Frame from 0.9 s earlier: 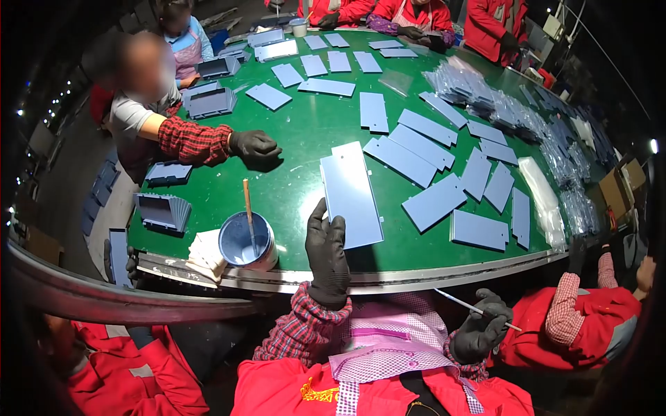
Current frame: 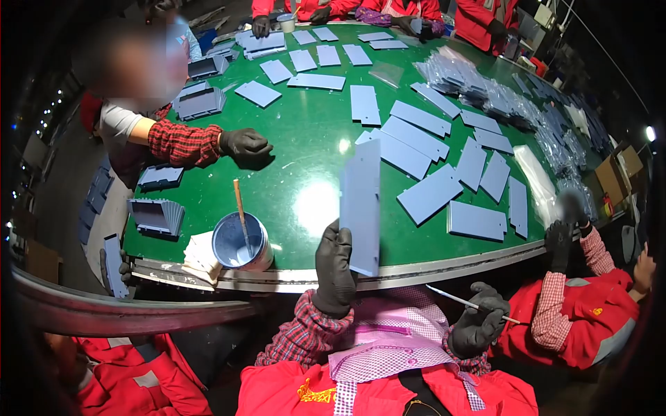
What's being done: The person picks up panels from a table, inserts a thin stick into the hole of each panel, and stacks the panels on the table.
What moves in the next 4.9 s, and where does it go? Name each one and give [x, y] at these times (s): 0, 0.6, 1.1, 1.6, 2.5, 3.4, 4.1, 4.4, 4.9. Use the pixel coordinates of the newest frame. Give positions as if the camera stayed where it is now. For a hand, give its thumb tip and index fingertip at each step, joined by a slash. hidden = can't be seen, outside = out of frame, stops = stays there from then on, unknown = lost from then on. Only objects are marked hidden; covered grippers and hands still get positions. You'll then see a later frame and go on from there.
blue rectangular panel with hole: [361, 208] [373, 234] [386, 231] [453, 253] [431, 252] [430, 247] [426, 248] [428, 248] [425, 253]
thin pale stick: [472, 305] [475, 305] [482, 289] [446, 211] [478, 222] [454, 244] [454, 247] [454, 249] [449, 250]
left hand: [345, 231]/[352, 219] [362, 255]/[394, 259] [366, 251]/[396, 266] [393, 283]/[414, 316] [355, 255]/[387, 251] [376, 262]/[384, 254] [384, 266]/[390, 270] [375, 266]/[381, 261] [375, 261]/[376, 245]
right hand: [500, 312]/[486, 301] [501, 313]/[488, 302] [503, 301]/[492, 285] [428, 227]/[444, 201] [476, 228]/[479, 217] [443, 256]/[454, 242] [441, 255]/[450, 244] [444, 254]/[451, 244] [443, 260]/[448, 248]

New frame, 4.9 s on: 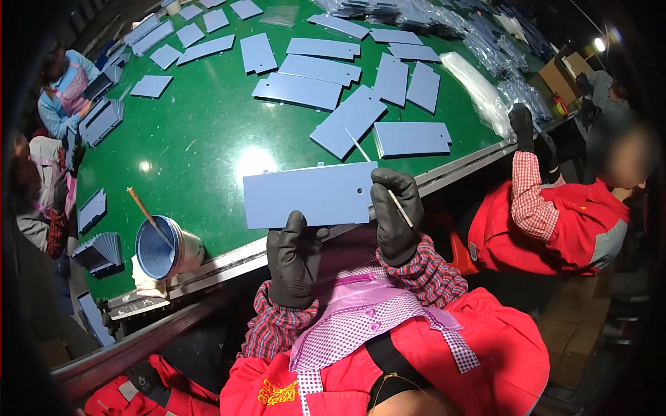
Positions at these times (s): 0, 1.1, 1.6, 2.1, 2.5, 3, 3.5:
blue rectangular panel with hole: [309, 196] [171, 231] [162, 145] [137, 139] [130, 145] [95, 151] [47, 165]
thin pale stick: [379, 177] [392, 166] [397, 169] [407, 177] [407, 181] [394, 181] [396, 199]
left hand: [294, 217]/[292, 196] [271, 190]/[277, 183] [195, 141]/[189, 139] [142, 137]/[145, 133] [132, 144]/[138, 135] [258, 131]/[258, 119] [262, 211]/[269, 198]
right hand: [375, 191]/[377, 176] [395, 182]/[392, 165] [398, 188]/[397, 170] [405, 192]/[404, 175] [406, 195]/[404, 178] [397, 201]/[393, 183] [398, 217]/[395, 199]

